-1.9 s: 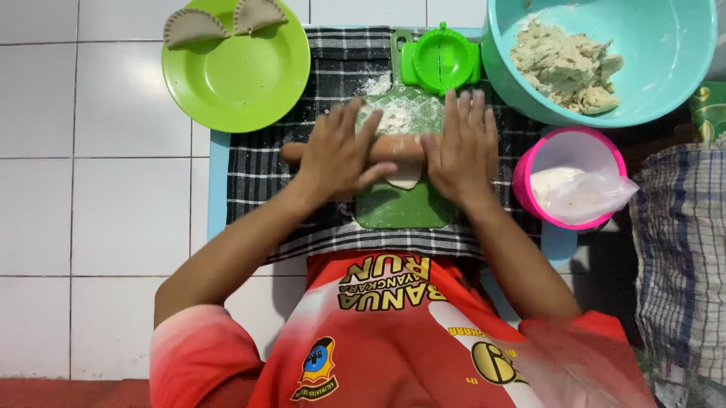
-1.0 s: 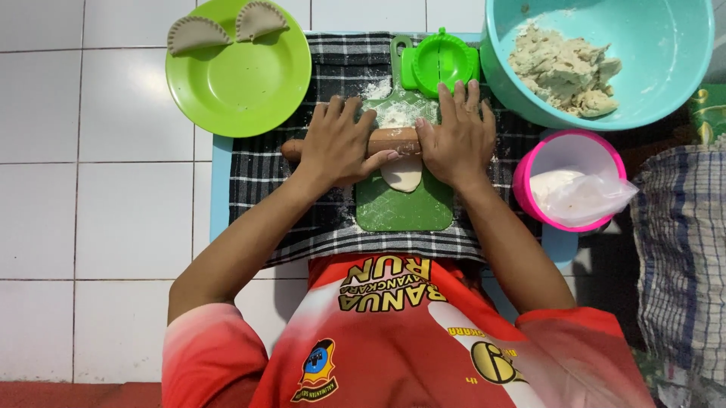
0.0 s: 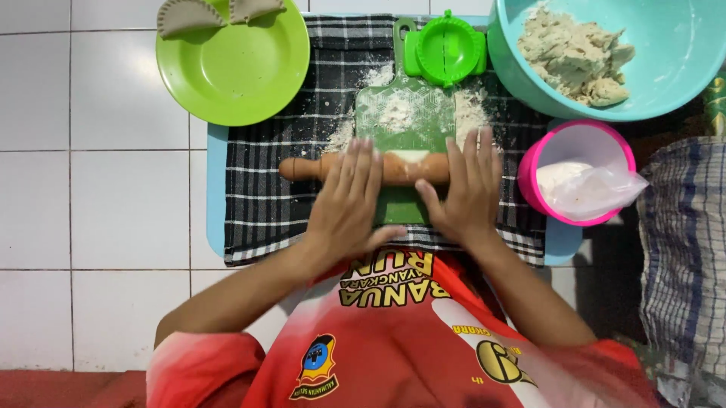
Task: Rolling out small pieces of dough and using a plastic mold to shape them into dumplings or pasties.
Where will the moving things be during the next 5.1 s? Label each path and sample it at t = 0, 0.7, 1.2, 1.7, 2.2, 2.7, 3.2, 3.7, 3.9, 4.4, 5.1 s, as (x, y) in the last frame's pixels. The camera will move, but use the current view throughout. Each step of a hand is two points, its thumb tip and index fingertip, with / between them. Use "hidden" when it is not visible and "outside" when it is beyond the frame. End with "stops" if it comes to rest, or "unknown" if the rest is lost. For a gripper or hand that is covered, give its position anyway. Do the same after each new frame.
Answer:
wooden rolling pin: (386, 168) (385, 168) (385, 180) (383, 179) (383, 177) (382, 178) (382, 178) (382, 179) (383, 180) (383, 182) (383, 191)
flat round piece of dough: (406, 156) (408, 160) (402, 176) (392, 174) (391, 171) (393, 170) (391, 169) (389, 168) (389, 168) (395, 169) (403, 158)
left hand: (411, 237)/(378, 154) (407, 243)/(375, 158) (390, 226)/(371, 178) (377, 196)/(371, 162) (376, 196)/(375, 160) (377, 197)/(374, 162) (377, 198)/(375, 160) (377, 198)/(375, 162) (378, 198)/(376, 161) (376, 201)/(374, 166) (376, 188)/(375, 173)
right hand: (419, 184)/(448, 140) (417, 189)/(447, 146) (405, 205)/(431, 163) (394, 192)/(390, 166) (393, 190)/(390, 163) (396, 187)/(392, 166) (397, 177)/(389, 166) (395, 177)/(388, 167) (397, 175)/(391, 166) (388, 166)/(380, 157) (403, 148)/(397, 146)

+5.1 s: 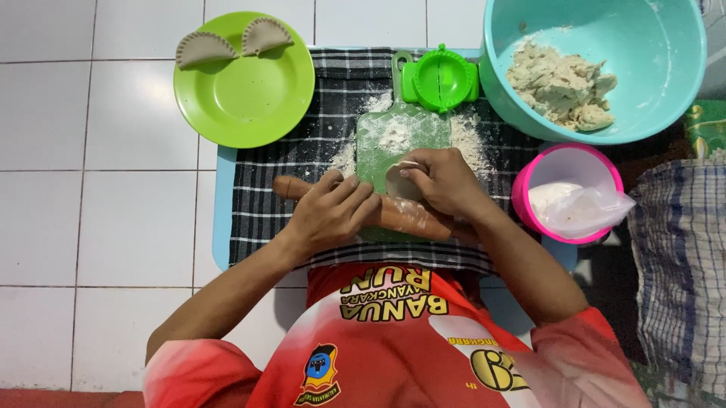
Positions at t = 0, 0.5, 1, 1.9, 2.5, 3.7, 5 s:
wooden rolling pin: (383, 211) (363, 206) (357, 171) (397, 172) (397, 185) (397, 199) (402, 204)
flat round piece of dough: (402, 180) (404, 178) (428, 186) (409, 184) stops
left hand: (377, 209)/(376, 194) (346, 202)/(337, 184) (329, 176)/(305, 155) (394, 191)/(379, 170) (416, 202)/(395, 145) (409, 251)/(387, 173) (406, 262)/(397, 196)
right hand: (402, 171)/(397, 169) (403, 192)/(400, 187) (435, 167)/(441, 175) (442, 142)/(448, 123) (435, 162)/(454, 127) (427, 201)/(452, 162) (434, 210)/(457, 171)

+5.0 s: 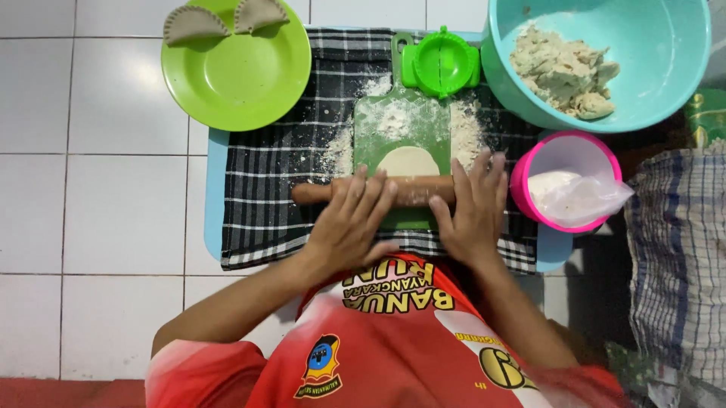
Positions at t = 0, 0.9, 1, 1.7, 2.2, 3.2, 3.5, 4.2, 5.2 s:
wooden rolling pin: (399, 192) (397, 182) (395, 133) (359, 96) (363, 98) stops
left hand: (402, 250)/(394, 183) (387, 205)/(369, 179) (380, 167)/(361, 158) (338, 125)/(357, 139) (344, 127)/(362, 138) (349, 129)/(362, 142) (349, 128)/(361, 141) (354, 132)/(361, 149) (356, 132)/(359, 148)
right hand: (431, 199)/(455, 159) (439, 187)/(467, 146) (447, 183)/(452, 161) (410, 163)/(412, 153) (415, 159)/(413, 149) (411, 156)/(405, 152) (407, 160)/(399, 156) (403, 159)/(397, 155) (414, 159)/(413, 159)

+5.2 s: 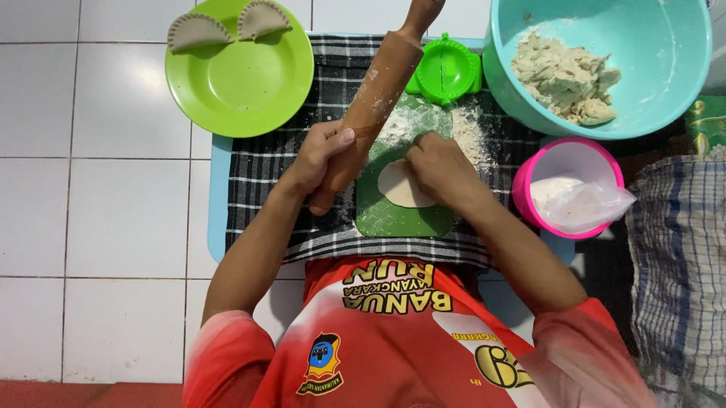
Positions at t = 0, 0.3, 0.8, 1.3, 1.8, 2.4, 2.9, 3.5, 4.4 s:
flat round piece of dough: (404, 184) (405, 186) (407, 183) (406, 182) (407, 179) (402, 178) (397, 174) (420, 160) (389, 170)
right hand: (417, 162)/(416, 162) (412, 162)/(413, 165) (427, 168)/(427, 164) (422, 174)/(430, 175) (418, 181)/(425, 178) (412, 174)/(406, 168) (404, 164)/(401, 158) (422, 151)/(414, 137) (415, 158)/(414, 152)

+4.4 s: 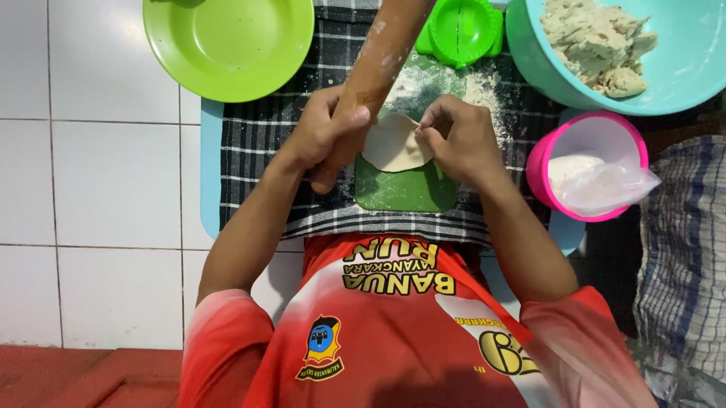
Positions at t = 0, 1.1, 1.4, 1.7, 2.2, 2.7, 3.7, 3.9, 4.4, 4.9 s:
wooden rolling pin: (374, 70) (340, 55) (340, 56) (340, 59) (343, 63) (346, 65) (347, 65) (359, 67) (446, 114) (437, 111)
flat round piece of dough: (397, 143) (363, 144) (364, 142) (364, 142) (365, 143) (367, 143) (370, 141) (368, 147) (406, 163) (414, 166)
left hand: (374, 117)/(374, 119) (329, 119)/(352, 116) (330, 117)/(357, 116) (332, 115)/(356, 118) (337, 116)/(357, 123) (344, 122)/(366, 123) (343, 122)/(361, 111) (365, 134)/(365, 130) (400, 174)/(378, 155) (397, 168)/(381, 154)
right hand: (425, 130)/(425, 123) (391, 97)/(406, 99) (416, 90)/(420, 106) (413, 142)/(415, 147) (410, 142)/(409, 141) (407, 147)/(404, 142) (369, 224)/(383, 177) (395, 182)/(422, 136) (426, 180)/(455, 141) (422, 149)/(420, 144)

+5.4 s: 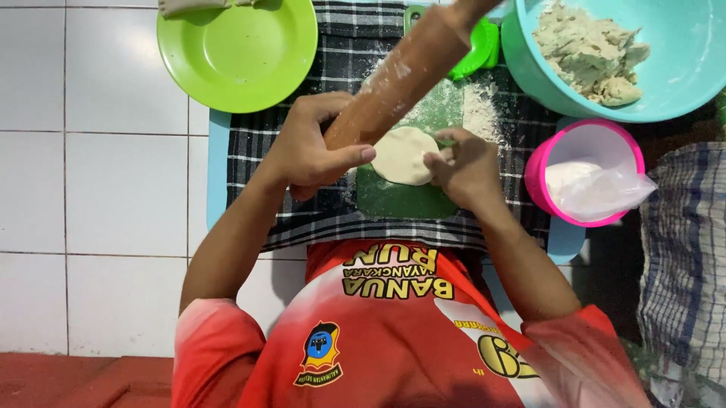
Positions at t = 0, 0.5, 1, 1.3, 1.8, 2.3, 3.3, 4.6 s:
wooden rolling pin: (395, 88) (405, 128) (401, 136) (400, 145) (401, 135) (403, 151) (400, 170) (396, 187)
flat round piece of dough: (405, 155) (407, 164) (407, 164) (407, 164) (407, 164) (407, 164) (411, 160) (400, 177)
left hand: (375, 149)/(363, 136) (377, 163)/(372, 123) (384, 157)/(386, 118) (397, 160)/(379, 121) (405, 134)/(384, 86) (409, 176)/(383, 107) (407, 222)/(376, 142) (392, 185)/(391, 172)
right hand: (431, 154)/(438, 136) (437, 213)/(463, 179) (450, 118)/(468, 91) (430, 136)/(459, 95) (437, 110)/(466, 67) (438, 135)/(469, 92) (432, 183)/(461, 135) (397, 190)/(390, 170)

